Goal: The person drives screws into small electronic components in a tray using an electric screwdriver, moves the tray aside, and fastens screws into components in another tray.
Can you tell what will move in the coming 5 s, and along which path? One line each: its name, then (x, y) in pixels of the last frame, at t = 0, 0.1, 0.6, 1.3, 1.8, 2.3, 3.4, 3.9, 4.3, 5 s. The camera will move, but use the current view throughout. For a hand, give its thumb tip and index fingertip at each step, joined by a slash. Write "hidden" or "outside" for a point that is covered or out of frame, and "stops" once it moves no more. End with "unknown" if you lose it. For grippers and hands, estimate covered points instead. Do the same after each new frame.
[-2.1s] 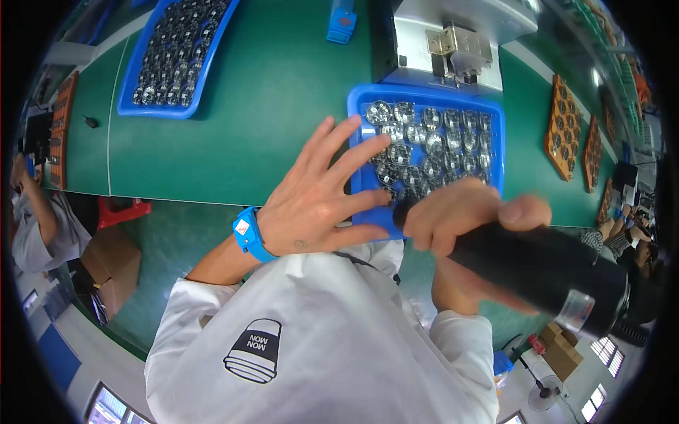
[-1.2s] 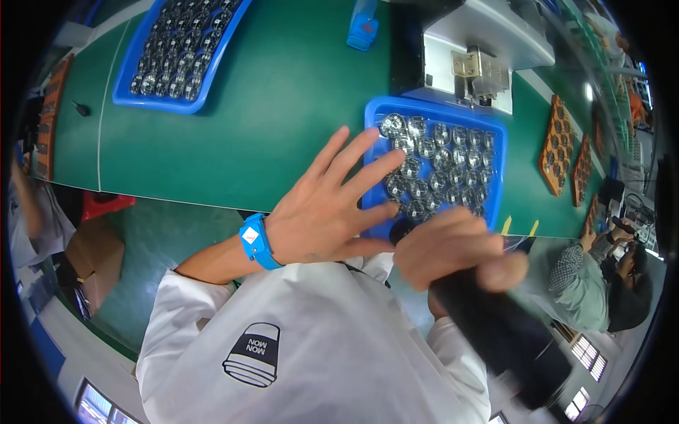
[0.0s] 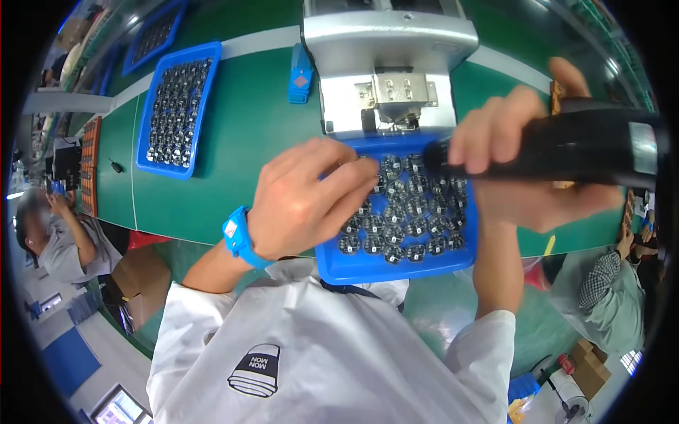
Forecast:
black electric screwdriver: (557, 146) (535, 143) (548, 150) (572, 115) (546, 92) (539, 84) (580, 102) (584, 96) (582, 94) (581, 88)
blue tray of small components: (397, 209) (395, 208) (395, 209) (396, 214) (396, 214) (388, 220) outside outside outside outside
blue tray of small components: (177, 110) (177, 110) (177, 110) (177, 110) (177, 110) (177, 110) (177, 110) (177, 110) (177, 110) (233, 95)
left hand: (358, 172)/(362, 159) (355, 167)/(363, 156) (368, 207)/(369, 169) (322, 70)/(306, 61) (277, 88)/(263, 64) (320, 229)/(308, 206) (215, 7)/(219, 15) outside outside (200, 157)/(186, 148)
right hand: (621, 233)/(545, 38) (606, 208)/(489, 38) (634, 220)/(560, 45) (632, 119)/(593, 52) (592, 81)/(548, 37) (583, 80)/(526, 31) (607, 104)/(581, 63) (614, 100)/(588, 58) (611, 94)/(582, 53) (611, 87)/(579, 44)

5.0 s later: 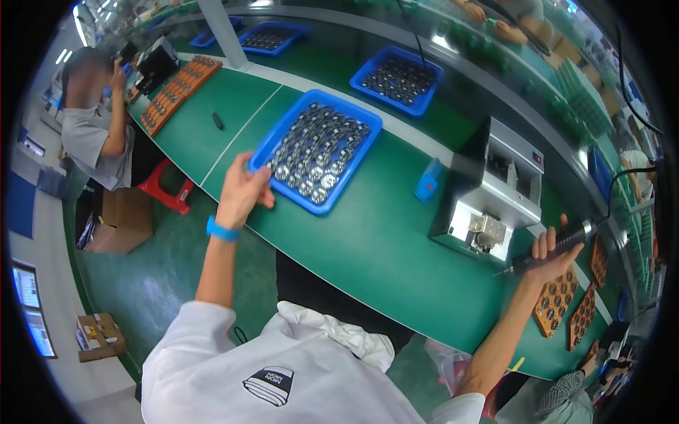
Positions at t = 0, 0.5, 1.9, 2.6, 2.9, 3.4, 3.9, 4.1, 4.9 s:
black electric screwdriver: (553, 247) (555, 246) (588, 267) (572, 253) (565, 253) (596, 236) (562, 240) (560, 233) (514, 238)
blue tray of small components: (317, 149) (366, 241) (438, 282) stops
left hand: (270, 169)/(260, 156) (340, 301)/(337, 300) (430, 389)/(433, 388) (434, 281)/(459, 274) (440, 275)/(470, 266) (449, 231)/(472, 229) (404, 228)/(414, 222) (402, 245)/(410, 240) (402, 273)/(414, 260)
right hand: (580, 245)/(563, 212) (583, 244)/(561, 214) (621, 284)/(613, 222) (621, 280)/(608, 196) (622, 290)/(603, 216) (604, 282)/(583, 200) (594, 298)/(580, 185) (587, 263)/(573, 186) (544, 282)/(505, 192)

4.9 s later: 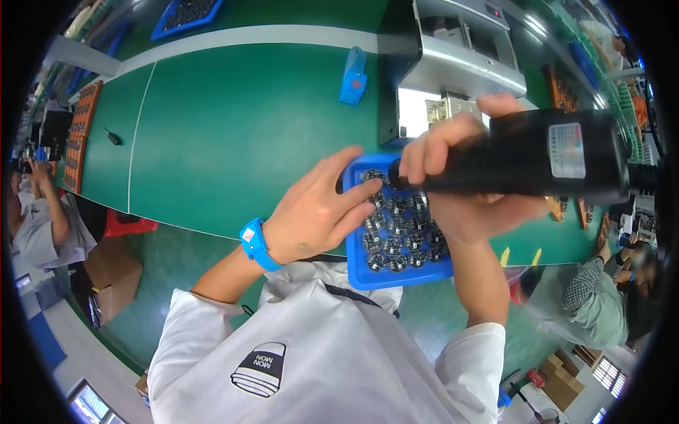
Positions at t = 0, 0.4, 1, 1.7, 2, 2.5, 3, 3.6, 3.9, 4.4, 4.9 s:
black electric screwdriver: (509, 156) (507, 155) (497, 149) (558, 152) (598, 146) (593, 140) (504, 150) (478, 215) (576, 160) (597, 149) (578, 174)
left hand: (367, 208)/(375, 186) (367, 206)/(374, 185) (367, 206)/(374, 184) (366, 207)/(377, 184) (369, 207)/(380, 182) (370, 208)/(376, 179) (368, 209)/(371, 180) (365, 210)/(371, 182) (369, 210)/(370, 180) (368, 214)/(365, 199) (372, 223)/(376, 202)
right hand: (561, 227)/(479, 80) (562, 223)/(479, 78) (536, 210)/(438, 76) (613, 233)/(549, 45) (637, 244)/(623, 78) (636, 227)/(579, 47) (558, 207)/(426, 72) (387, 214)/(358, 140) (631, 239)/(566, 39) (631, 246)/(610, 69) (626, 241)/(563, 73)

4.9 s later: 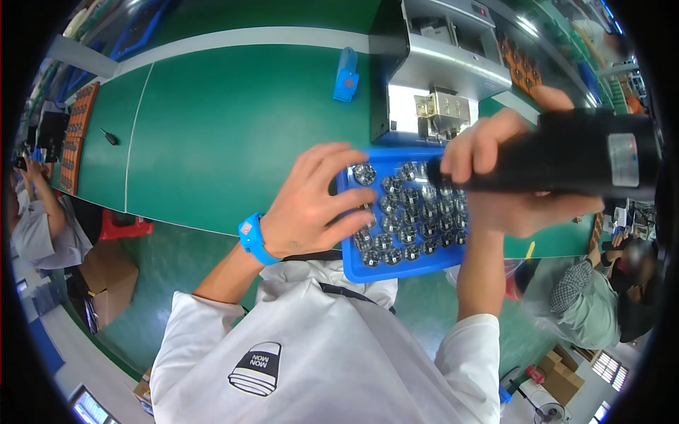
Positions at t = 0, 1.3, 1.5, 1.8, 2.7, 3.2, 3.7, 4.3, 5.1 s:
black electric screwdriver: (552, 159) (560, 149) (575, 132) (563, 121) (576, 138) (580, 153) (568, 172) (506, 173) (498, 167)
left hand: (363, 214)/(365, 194) (392, 229)/(387, 188) stops
right hand: (605, 220)/(535, 69) (605, 217)/(528, 57) (621, 231)/(582, 51) (610, 213)/(549, 46) (613, 231)/(574, 67) (613, 237)/(581, 74) (617, 243)/(585, 86) (553, 221)/(469, 113) (545, 203)/(449, 118)

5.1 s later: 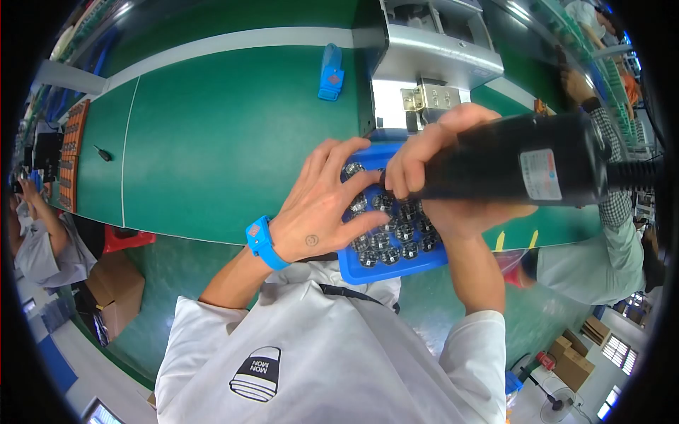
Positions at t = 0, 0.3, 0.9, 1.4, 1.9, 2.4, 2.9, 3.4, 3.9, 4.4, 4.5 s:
black electric screwdriver: (495, 162) (494, 168) (487, 212) (557, 174) (550, 163) (558, 159) (580, 124) (557, 105) (472, 155) (458, 150) (456, 151)
right hand: (549, 199)/(438, 111) (552, 207)/(439, 120) (456, 200)/(400, 134) (619, 226)/(567, 67) (611, 207)/(561, 65) (618, 220)/(573, 71) (633, 228)/(600, 43) (609, 212)/(539, 33) (532, 210)/(391, 100) (499, 199)/(369, 120) (500, 201)/(365, 111)

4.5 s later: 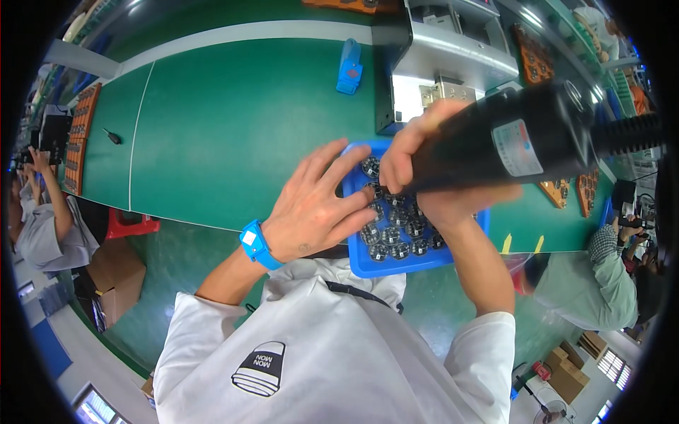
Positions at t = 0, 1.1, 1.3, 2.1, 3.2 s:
black electric screwdriver: (484, 146) (570, 131) (576, 125) (577, 137) (609, 103)
right hand: (525, 196)/(394, 104) (606, 224)/(538, 45) (618, 212)/(549, 41) (626, 207)/(586, 64) unknown

